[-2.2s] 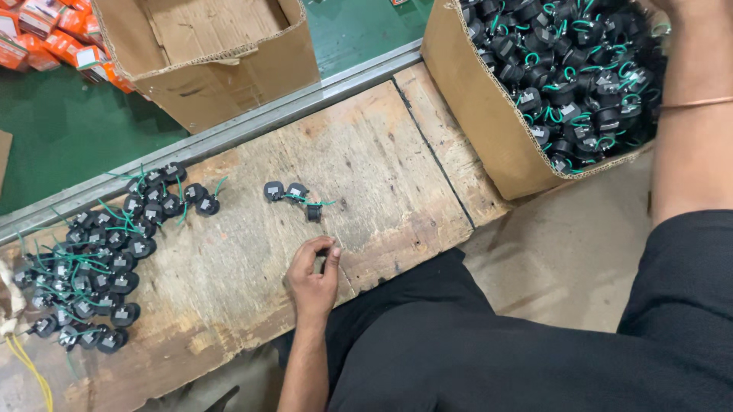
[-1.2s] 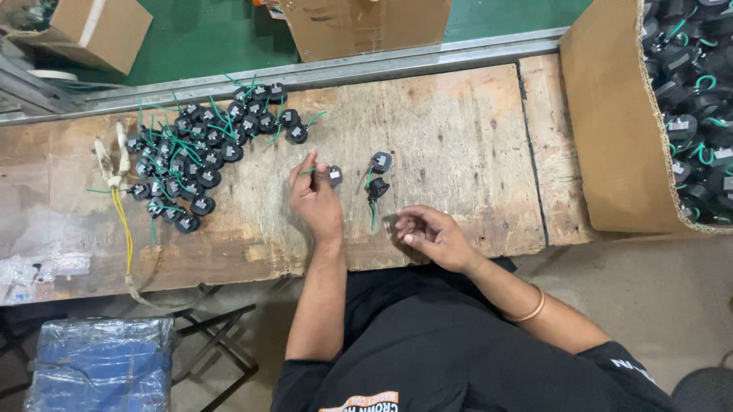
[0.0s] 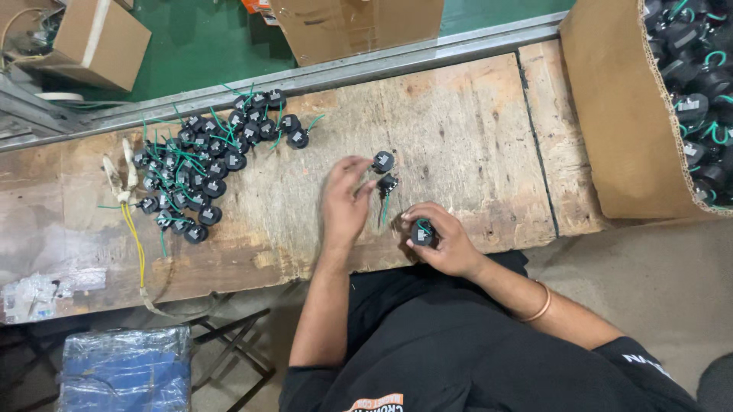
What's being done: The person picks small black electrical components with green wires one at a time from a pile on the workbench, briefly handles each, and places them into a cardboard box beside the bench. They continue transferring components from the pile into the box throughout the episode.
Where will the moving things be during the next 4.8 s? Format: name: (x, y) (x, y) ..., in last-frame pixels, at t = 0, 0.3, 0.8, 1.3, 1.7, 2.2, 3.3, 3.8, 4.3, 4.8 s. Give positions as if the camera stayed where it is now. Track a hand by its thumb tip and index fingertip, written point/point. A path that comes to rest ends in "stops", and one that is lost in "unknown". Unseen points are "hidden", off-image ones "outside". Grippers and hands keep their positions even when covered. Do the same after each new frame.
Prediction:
black component with green wire: (383, 162) (358, 189) (423, 228) (424, 232) (421, 227) (434, 225) (433, 227) hidden hidden hidden
black component with green wire: (387, 183) (387, 183) (387, 183) (387, 183) (387, 183) (387, 183) (415, 236) (435, 235) stops
pile of black components with green wires: (206, 160) (206, 160) (206, 160) (206, 160) (206, 160) (206, 160) (206, 160) (206, 160) (216, 160) (327, 131)
left hand: (365, 182)/(360, 164) (354, 180)/(348, 172) (408, 218)/(408, 211) (408, 223)/(397, 217) (422, 231)/(407, 222) (380, 207)/(396, 196) (422, 225)/(408, 217) (275, 126)/(249, 119) (262, 103)/(225, 95) (378, 126)/(352, 97)
right hand: (410, 242)/(410, 222) (414, 235)/(412, 204) (413, 241)/(410, 215) (413, 243)/(412, 221) (413, 242)/(410, 219) (419, 235)/(419, 214) (419, 244)/(419, 219) (417, 244)/(428, 226) (417, 247)/(427, 230) (425, 242)/(432, 226)

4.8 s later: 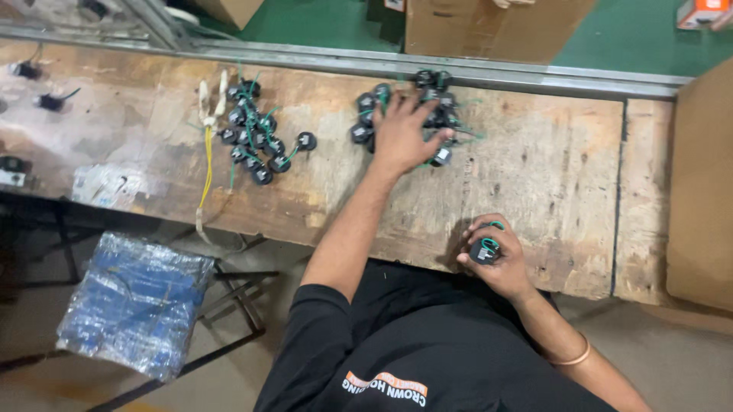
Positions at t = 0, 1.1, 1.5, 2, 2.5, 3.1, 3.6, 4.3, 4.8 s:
pile of black components with green wires: (407, 120) (423, 128) (423, 128) (423, 128) (415, 127) (413, 129) (424, 135) stops
left hand: (451, 132)/(435, 97) (294, 80)/(246, 53) (361, 94)/(333, 61) (254, 90)/(232, 75) (369, 127)/(356, 103) (328, 103)/(328, 86) (386, 143)/(386, 105) (345, 185)/(353, 174) (365, 200)/(369, 192)
right hand: (458, 257)/(472, 244) (464, 263)/(475, 251) (464, 264)/(478, 251) (464, 265)/(477, 252) (464, 262)/(477, 252) (456, 264)/(467, 253) (449, 267)/(461, 255) (458, 255)/(475, 250) (450, 258)/(460, 245)

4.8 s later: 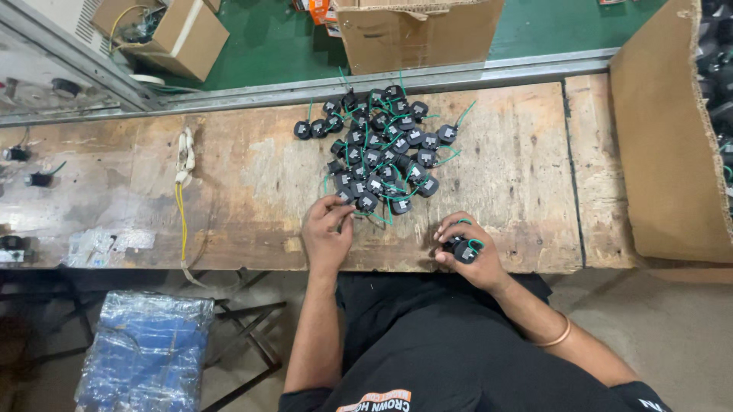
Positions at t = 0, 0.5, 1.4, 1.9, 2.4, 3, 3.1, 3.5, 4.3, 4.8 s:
black component with green wire: (466, 252) (452, 251) (427, 267) (481, 277) outside (729, 180) stops
black component with green wire: (346, 197) (373, 242) (406, 261) (454, 271) hidden hidden hidden hidden hidden hidden
black component with green wire: (366, 203) (366, 203) (366, 203) (366, 203) (366, 203) (366, 203) (366, 203) (366, 203) (339, 219) (422, 247)
left hand: (347, 215)/(349, 207) (372, 235)/(370, 229) (405, 254)/(394, 251) (329, 224)/(324, 221) (348, 222)/(344, 216) (348, 222)/(344, 217) (348, 222)/(344, 216) (361, 224)/(351, 202) (321, 213)/(315, 204) (391, 245)/(393, 237)
right hand: (435, 257)/(443, 243) (421, 262)/(422, 226) (401, 272)/(399, 252) (449, 285)/(440, 257) (708, 151)/outside outside outside outside (520, 248)/(518, 237) (387, 273)/(386, 246)

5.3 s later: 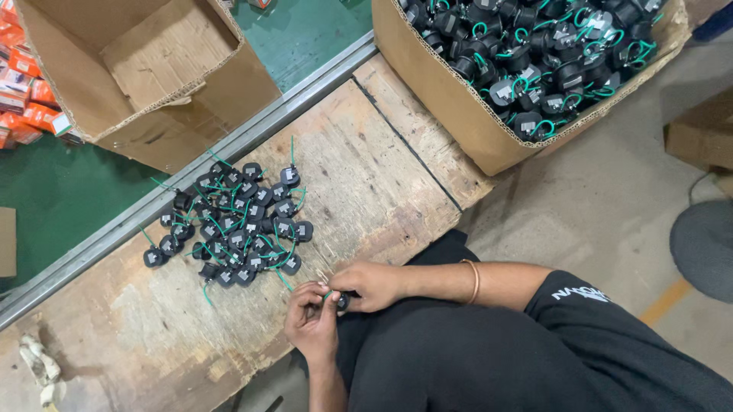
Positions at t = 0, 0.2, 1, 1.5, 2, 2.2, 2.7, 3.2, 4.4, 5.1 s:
black component with green wire: hidden hidden (288, 278) (278, 287) (351, 281) (357, 277) (358, 277) (364, 262) (363, 272) (365, 273)
black component with green wire: (290, 263) (290, 263) (290, 263) (290, 263) (290, 263) (290, 263) (290, 263) (301, 269) (335, 293) (342, 292)
left hand: (336, 293)/(321, 299) (315, 302)/(304, 305) (289, 279)/(282, 270) (269, 289)/(269, 283) (336, 270)/(334, 268) (343, 277)/(340, 272) (347, 274)/(334, 278) (321, 266)/(311, 260) (332, 274)/(331, 270) (349, 275)/(336, 282)
right hand: (343, 311)/(336, 297) (344, 309)/(326, 293) (461, 100)/(470, 65) (346, 285)/(325, 267) (361, 291)/(339, 267) (365, 290)/(348, 270) (358, 282)/(350, 266) (358, 272)/(346, 260) (360, 285)/(342, 263) (359, 287)/(344, 271)

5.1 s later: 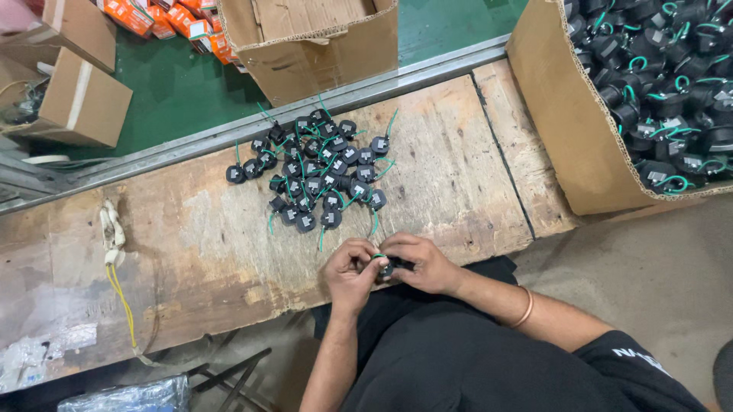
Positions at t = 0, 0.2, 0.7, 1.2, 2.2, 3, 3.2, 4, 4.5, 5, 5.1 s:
black component with green wire: (385, 268) (389, 262) (403, 248) (405, 238) hidden hidden hidden hidden hidden hidden hidden
black component with green wire: (331, 219) (331, 219) (331, 219) (335, 221) (397, 263) (422, 249) (415, 263) (415, 262) (409, 271) (432, 240) (436, 234)
black component with green wire: (305, 222) (305, 222) (305, 222) (305, 222) (305, 222) hidden hidden (395, 260) (389, 268) (410, 237) (417, 229)
left hand: (386, 258)/(372, 259) (370, 259)/(356, 260) (322, 240)/(325, 228) (312, 231)/(306, 223) (384, 264)/(384, 259) (334, 226)/(319, 221) (327, 226)/(306, 208) (383, 251)/(382, 244) (386, 261)/(372, 261) (294, 232)/(279, 217) (305, 229)/(293, 217)
right hand: (390, 273)/(382, 253) (396, 267)/(389, 249) (398, 263)/(397, 243) (402, 255)/(394, 222) (389, 280)/(385, 260) (393, 269)/(401, 255) (391, 280)/(395, 266) (390, 284)/(381, 250) (386, 285)/(381, 258) (409, 258)/(399, 236) (420, 247)/(404, 227)

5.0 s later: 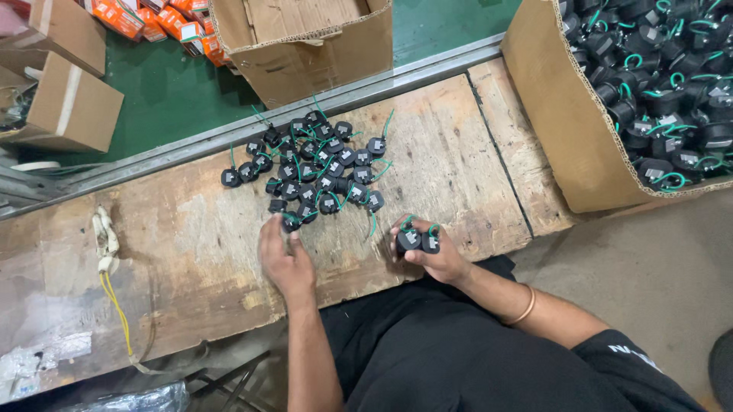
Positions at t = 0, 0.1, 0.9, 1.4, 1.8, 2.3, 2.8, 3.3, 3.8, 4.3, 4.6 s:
black component with green wire: (431, 241) (435, 235) (420, 238) (416, 242) (416, 244) (419, 253) (422, 251) (682, 175) outside (722, 145) (729, 162)
black component with green wire: (409, 238) (415, 230) (398, 229) (393, 234) (393, 236) (398, 247) (402, 242) (642, 157) hidden hidden hidden
black component with green wire: (291, 221) (294, 223) (377, 274) (378, 257) (385, 260) (385, 266) (392, 254) (614, 158) hidden hidden hidden
left hand: (292, 235)/(275, 220) (302, 231)/(290, 220) (370, 270)/(373, 263) (365, 256)/(357, 249) (369, 253)/(361, 246) (376, 259)/(364, 260) (344, 243)/(338, 242) (355, 241)/(351, 241) stops
right hand: (408, 259)/(397, 237) (418, 248)/(402, 228) (404, 251)/(387, 224) (398, 262)/(380, 235) (397, 262)/(381, 236) (394, 271)/(383, 249) (397, 265)/(394, 243) (618, 180)/(628, 145) outside (673, 156)/(686, 103) (678, 169)/(699, 131)

